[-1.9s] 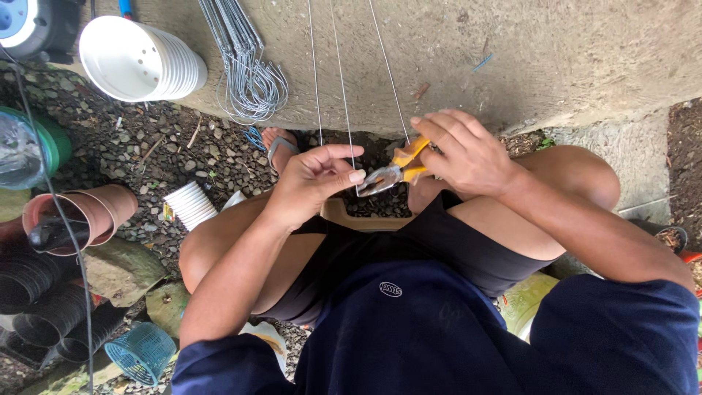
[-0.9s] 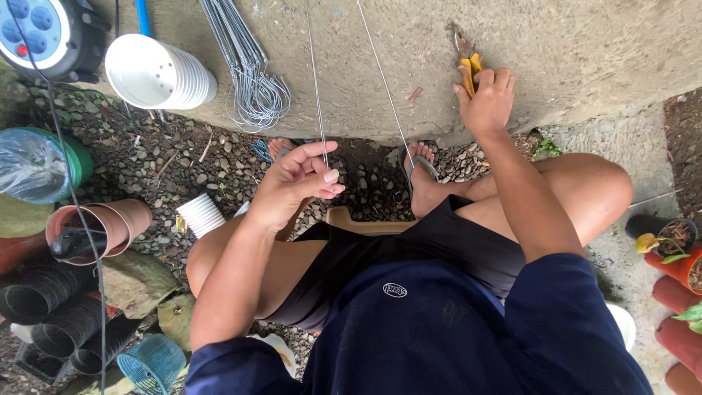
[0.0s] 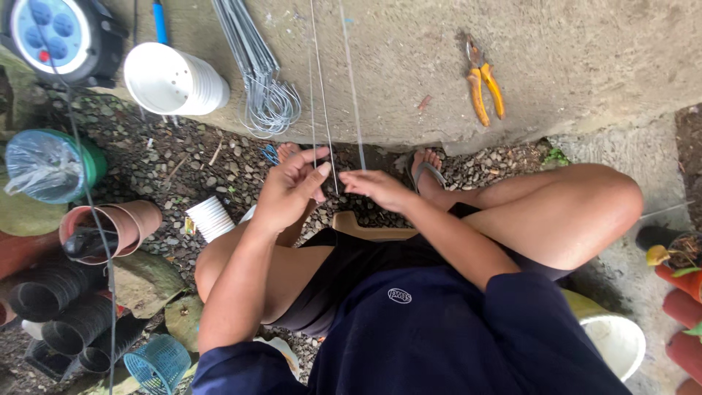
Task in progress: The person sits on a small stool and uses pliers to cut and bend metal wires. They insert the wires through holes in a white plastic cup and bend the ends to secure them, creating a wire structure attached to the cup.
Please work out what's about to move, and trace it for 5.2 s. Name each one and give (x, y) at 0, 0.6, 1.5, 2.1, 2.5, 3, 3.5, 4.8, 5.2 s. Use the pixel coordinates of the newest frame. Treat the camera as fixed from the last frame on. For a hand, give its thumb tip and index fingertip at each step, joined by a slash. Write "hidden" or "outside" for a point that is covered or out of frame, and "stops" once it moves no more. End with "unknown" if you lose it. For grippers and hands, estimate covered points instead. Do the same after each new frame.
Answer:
yellow-handled pliers: (479, 75) (479, 75) (479, 75) (493, 69) (436, 161) (398, 211) (396, 213) (402, 211) (401, 208)
three-strand metal wire hanger: (322, 88) (393, 54) (356, 95) (348, 113) (343, 118) (341, 124) (341, 126) (345, 118) (346, 118)
left hand: (324, 171)/(325, 154) (336, 167)/(328, 154) (369, 155)/(372, 148) (359, 186)/(365, 169) (355, 195)/(363, 180) (353, 201)/(360, 183) (354, 202)/(359, 185) (357, 194)/(364, 182) (358, 193)/(363, 183)
right hand: (354, 179)/(345, 180) (407, 137)/(411, 157) (417, 135)/(442, 114) (484, 83)/(505, 79) (440, 191)/(445, 187) (417, 237)/(411, 219) (417, 239)/(410, 220) (416, 231)/(415, 213) (410, 218)/(412, 202)

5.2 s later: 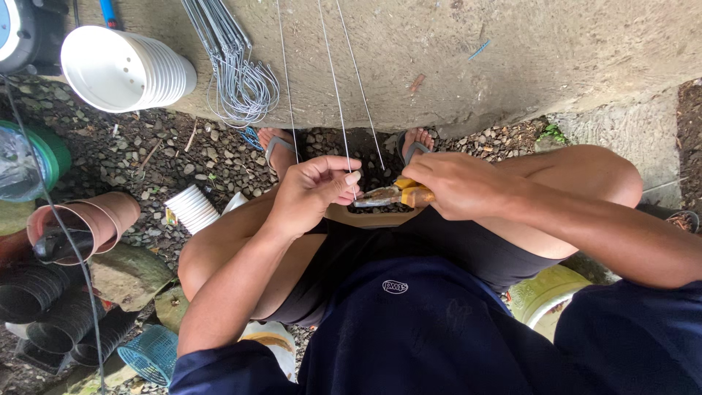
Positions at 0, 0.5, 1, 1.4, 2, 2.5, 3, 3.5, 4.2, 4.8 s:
yellow-handled pliers: (401, 194) (400, 186) (403, 180) (401, 173) (483, 53) (476, 57) stops
three-strand metal wire hanger: (337, 93) (339, 92) (337, 92) (336, 91) (327, 75) (309, 73) (313, 50) (311, 43) (356, 34) (327, 51)
left hand: (353, 177)/(358, 165) (355, 181)/(361, 167) (355, 181)/(361, 170) (354, 176)/(360, 163) (346, 171)/(349, 148) (328, 157)/(328, 136) (334, 160)/(335, 136) (339, 160)/(340, 136) (321, 147)/(306, 131) (339, 128)/(348, 114)
right hand: (410, 202)/(411, 184) (418, 183)/(410, 155) (422, 161)/(415, 149) (414, 158)/(406, 135) (471, 75)/(496, 48) (391, 144)/(409, 129) (325, 153)/(318, 164) (308, 150)/(319, 172) (406, 102)/(413, 116) (374, 123)/(378, 121)

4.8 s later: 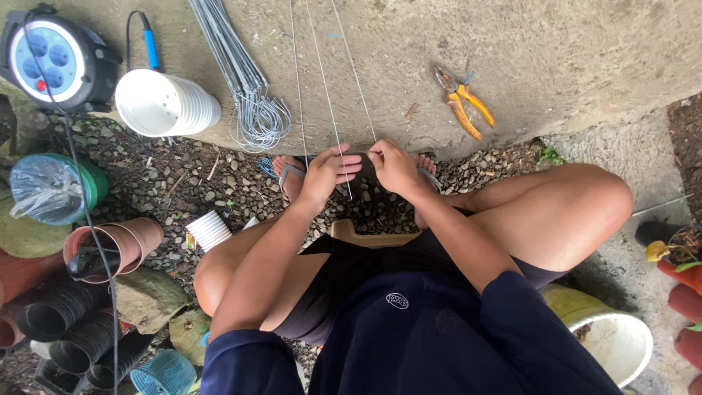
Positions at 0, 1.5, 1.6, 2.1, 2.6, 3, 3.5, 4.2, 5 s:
yellow-handled pliers: (458, 95) (402, 208) (397, 214) (393, 216) (392, 213) (392, 212) (395, 211) (396, 200) (397, 185)
three-strand metal wire hanger: (327, 93) (331, 129) (331, 129) (332, 132) (333, 129) (333, 128) (335, 126) (335, 118) (333, 113)
left hand: (338, 159)/(347, 146) (348, 200)/(353, 178) (348, 200)/(353, 178) (349, 201)/(354, 179) (350, 199)/(354, 179) (351, 201)/(354, 179) (352, 198)/(355, 179) (353, 195)/(355, 177) (352, 189)/(355, 173)
right hand: (370, 154)/(373, 152) (422, 227)/(422, 219) (418, 235)/(420, 225) (415, 235)/(419, 226) (414, 232)/(415, 223) (412, 231)/(420, 219) (413, 228)/(416, 217) (412, 199)/(412, 175) (418, 167)/(416, 156)

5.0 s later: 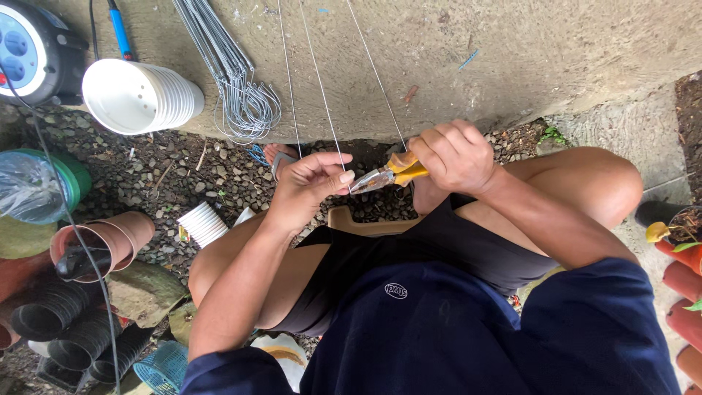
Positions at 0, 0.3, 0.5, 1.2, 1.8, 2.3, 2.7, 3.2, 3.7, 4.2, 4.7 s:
yellow-handled pliers: (395, 171) (394, 169) (388, 164) (486, 29) (487, 44) stops
three-strand metal wire hanger: (324, 93) (323, 91) (318, 74) (314, 45) (312, 34) (318, 55) (329, 96) (331, 111) (333, 108) (330, 101) (330, 99)
small white plastic cup: hidden hidden hidden outside outside (408, 52) (386, 191) (369, 215) (367, 221) (362, 216) (362, 218)
left hand: (347, 176)/(349, 158) (346, 174)/(348, 157) (347, 172)/(348, 155) (344, 169)/(347, 150) (349, 177)/(352, 157) (351, 179)/(354, 161) (350, 179)/(351, 161) (353, 188)/(356, 173) stops
right hand: (417, 150)/(415, 138) (411, 149)/(410, 130) (413, 150)/(403, 114) (469, 54)/(507, 28) outside (421, 60)/(420, 23) (394, 189)/(389, 163) (381, 204)/(368, 197) (382, 208)/(363, 198) (376, 205)/(356, 195) (380, 209)/(358, 194)

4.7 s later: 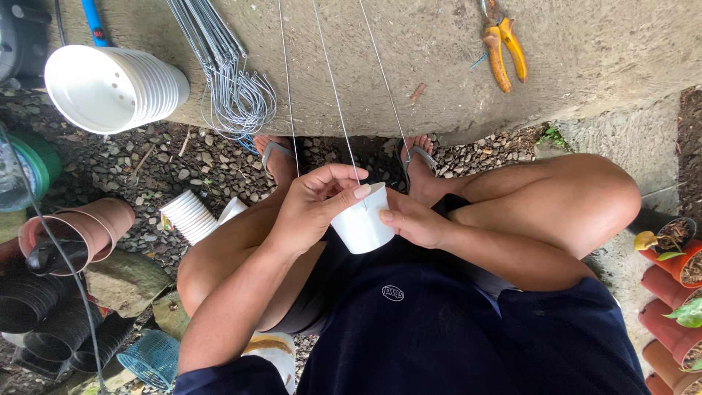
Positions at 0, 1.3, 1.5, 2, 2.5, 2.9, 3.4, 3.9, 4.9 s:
three-strand metal wire hanger: (337, 97) (343, 105) (343, 105) (347, 110) (343, 112) (346, 114) (347, 114) (350, 114) (349, 119)
small white plastic cup: (363, 219) (370, 214) (368, 213) (359, 213) (346, 209) (343, 204) (352, 215) (353, 215) (356, 225)
left hand: (363, 193)/(366, 178) (375, 216)/(345, 182) (376, 218)/(340, 181) (374, 220)/(333, 180) (371, 223)/(325, 180) (368, 221)/(317, 176) (373, 224)/(330, 181) (374, 225)/(331, 182) (376, 231)/(338, 194)
right hand: (385, 213)/(360, 194) (385, 222)/(379, 197) (384, 223)/(380, 197) (380, 199)/(377, 168) (356, 204)/(356, 193) (355, 205)/(355, 192) (359, 203)/(354, 190) (361, 203)/(356, 190) (365, 216)/(361, 203)

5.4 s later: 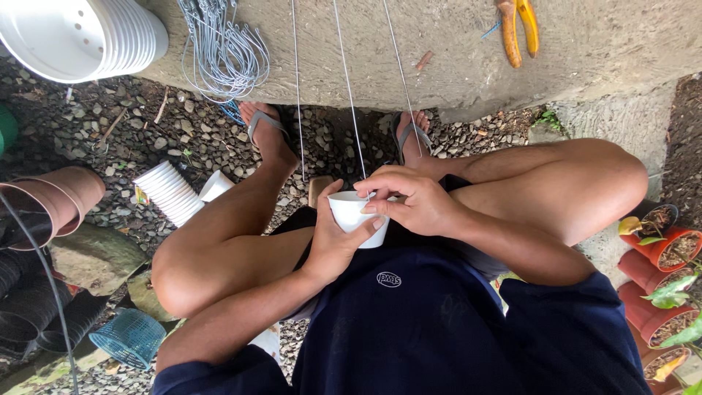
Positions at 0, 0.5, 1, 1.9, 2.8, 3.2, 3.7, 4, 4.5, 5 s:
yellow-handled pliers: (516, 20) (516, 20) (516, 20) (516, 20) (513, 16) (405, 174) (396, 184) stops
left hand: (378, 221)/(342, 182) (375, 217)/(344, 190) (371, 215)/(343, 189) (362, 209)/(335, 183) (363, 213)/(334, 184) stops
right hand: (370, 207)/(361, 187) (370, 199)/(366, 162) (363, 199)/(366, 181) (484, 34)/outside (497, 47)/(509, 48) (437, 185)/(409, 176) (432, 194)/(399, 187) (434, 190)/(402, 184) (436, 188)/(403, 184) (434, 186)/(417, 189)

